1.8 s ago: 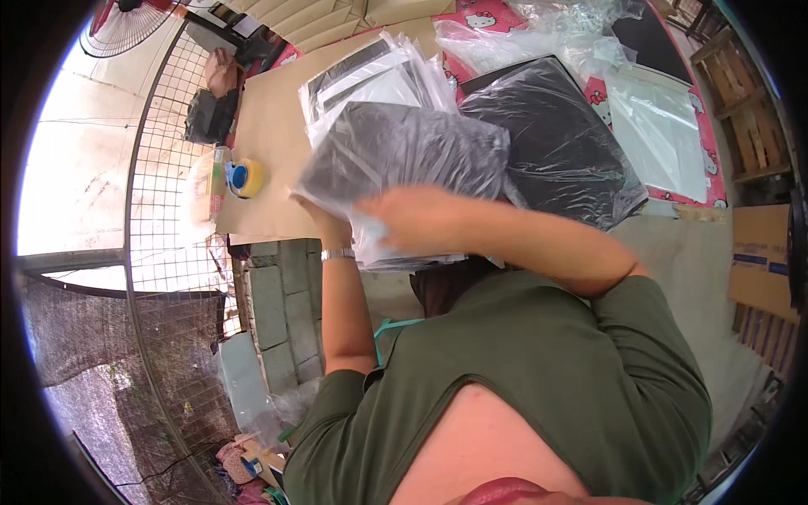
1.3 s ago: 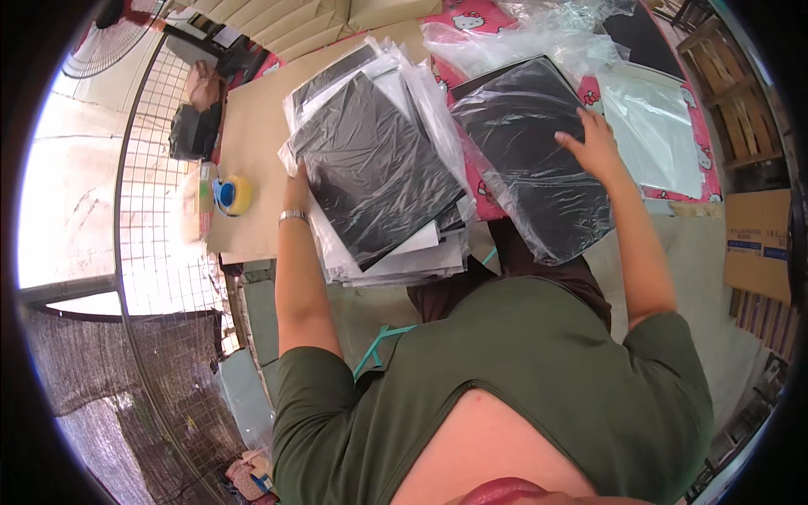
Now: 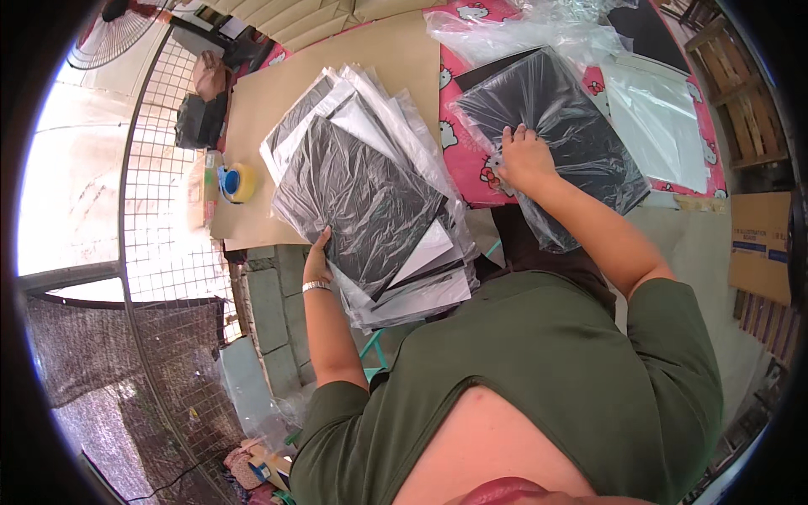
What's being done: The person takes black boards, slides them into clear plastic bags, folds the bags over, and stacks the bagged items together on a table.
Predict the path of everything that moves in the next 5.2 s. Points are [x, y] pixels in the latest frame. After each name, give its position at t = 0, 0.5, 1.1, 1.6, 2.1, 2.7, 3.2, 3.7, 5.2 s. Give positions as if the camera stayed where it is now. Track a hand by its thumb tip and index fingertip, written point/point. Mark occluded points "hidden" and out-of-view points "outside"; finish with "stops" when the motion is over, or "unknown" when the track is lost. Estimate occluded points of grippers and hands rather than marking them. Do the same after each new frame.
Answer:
stack of bagged black boards: [366, 202] [360, 209] [359, 208] [345, 237] [323, 211] [252, 130] [263, 91] [287, 102] [515, 150]
bagged black board with white back: [553, 141] [528, 116] [481, 97] [436, 153] hidden hidden hidden hidden hidden
left hand: [329, 230]/[338, 230] [322, 228]/[327, 223] [328, 232]/[330, 226] [318, 279]/[319, 269] [297, 242]/[291, 230] [237, 210]/[227, 192] [272, 168]/[246, 149] [282, 167]/[261, 147] [424, 164]/[424, 174]
right hand: [505, 163]/[511, 130] [512, 48]/[501, 24] [519, 47]/[519, 35] [431, 117]/[430, 118] [377, 158]/[377, 123] [334, 62]/[337, 23] [384, 75]/[379, 37] [386, 121]/[395, 77] [581, 128]/[591, 117]

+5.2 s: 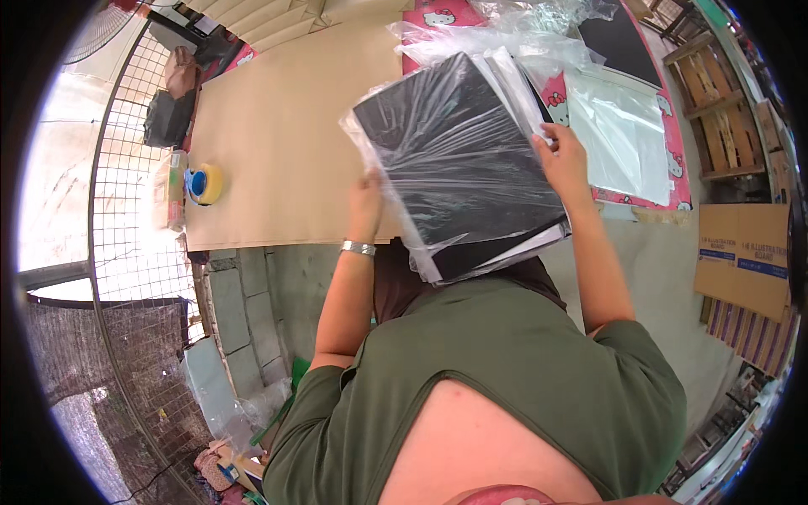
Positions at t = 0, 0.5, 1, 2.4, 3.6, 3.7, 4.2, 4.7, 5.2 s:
stack of bagged black boards: [461, 164] [510, 143] [451, 144] stops
small bunch of bagged black boards: hidden [402, 181] [230, 132] [262, 154] [262, 154] [262, 154] hidden hidden hidden
small bunch of bagged black boards: hidden hidden hidden [406, 187] [399, 177] [381, 171] [259, 168] [218, 148] [272, 152]
left hand: [375, 172]/[376, 182] [369, 221]/[363, 204] [251, 200]/[229, 183] [347, 194]/[351, 186] [331, 207]/[335, 192] [321, 213]/[325, 198] [254, 230]/[242, 216] [187, 187]/[176, 189] [262, 185]/[240, 177]
right hand: [535, 140]/[547, 129] [482, 167]/[491, 153] [316, 109]/[333, 76] [480, 143]/[483, 136] [450, 139]/[448, 138] [435, 132]/[433, 138] [320, 163]/[325, 125] [262, 140]/[280, 114] [432, 109]/[436, 99]

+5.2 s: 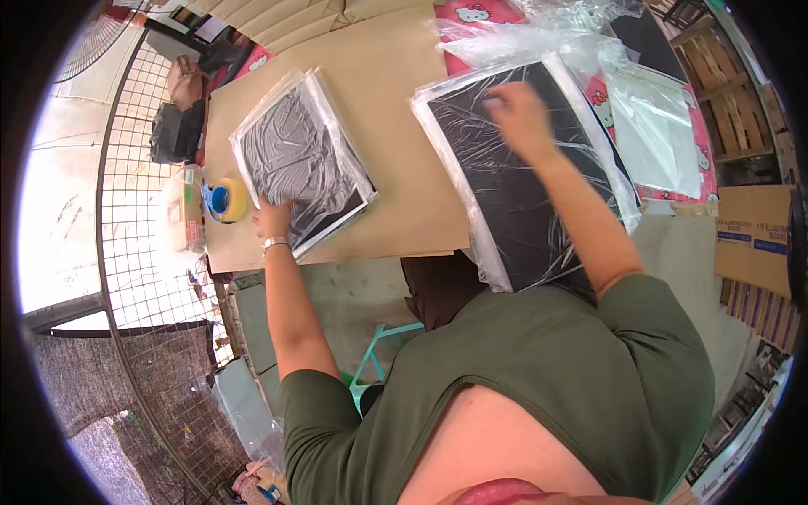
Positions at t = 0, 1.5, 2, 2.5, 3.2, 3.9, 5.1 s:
small bunch of bagged black boards: [300, 158] [313, 192] [310, 192] [311, 187] [321, 188] [314, 186] [306, 170]
left hand: [292, 193]/[266, 186] [267, 207]/[258, 209] [279, 220]/[274, 223] [271, 214]/[272, 214] [285, 218]/[281, 224] [277, 213]/[275, 211] [272, 209]/[258, 201]
right hand: [489, 110]/[492, 99] [350, 145]/[366, 126] [328, 136]/[332, 130] [345, 119]/[348, 117] [334, 125]/[352, 120] [344, 113]/[347, 110] [325, 107]/[327, 111]

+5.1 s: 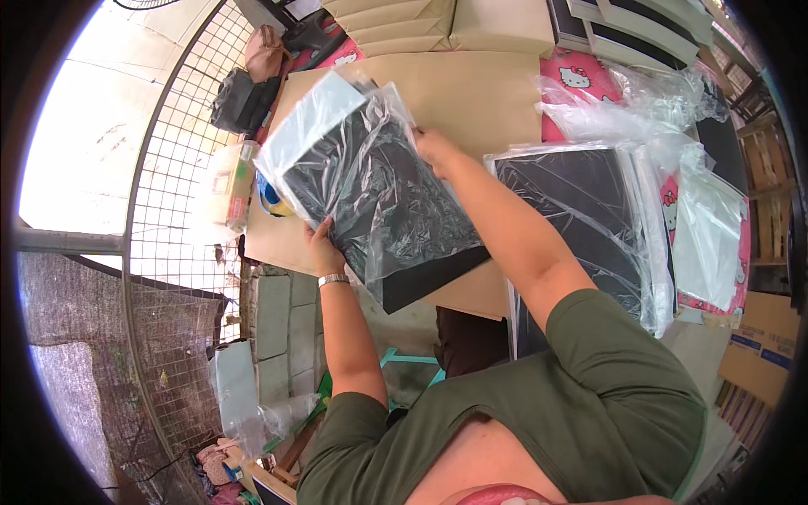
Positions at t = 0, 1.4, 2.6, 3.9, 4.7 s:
small bunch of bagged black boards: [372, 189] [400, 161] [390, 187] stops
small bunch of bagged black boards: hidden hidden [533, 257] [546, 250] [583, 155]
left hand: [328, 219]/[315, 206] [350, 214]/[334, 201] [454, 242]/[454, 233] [470, 236]/[474, 230] [523, 239]/[508, 214]
right hand: [408, 131]/[408, 135] [434, 209]/[453, 189] [598, 235]/[600, 222] [613, 210]/[630, 207] [630, 256]/[637, 230]

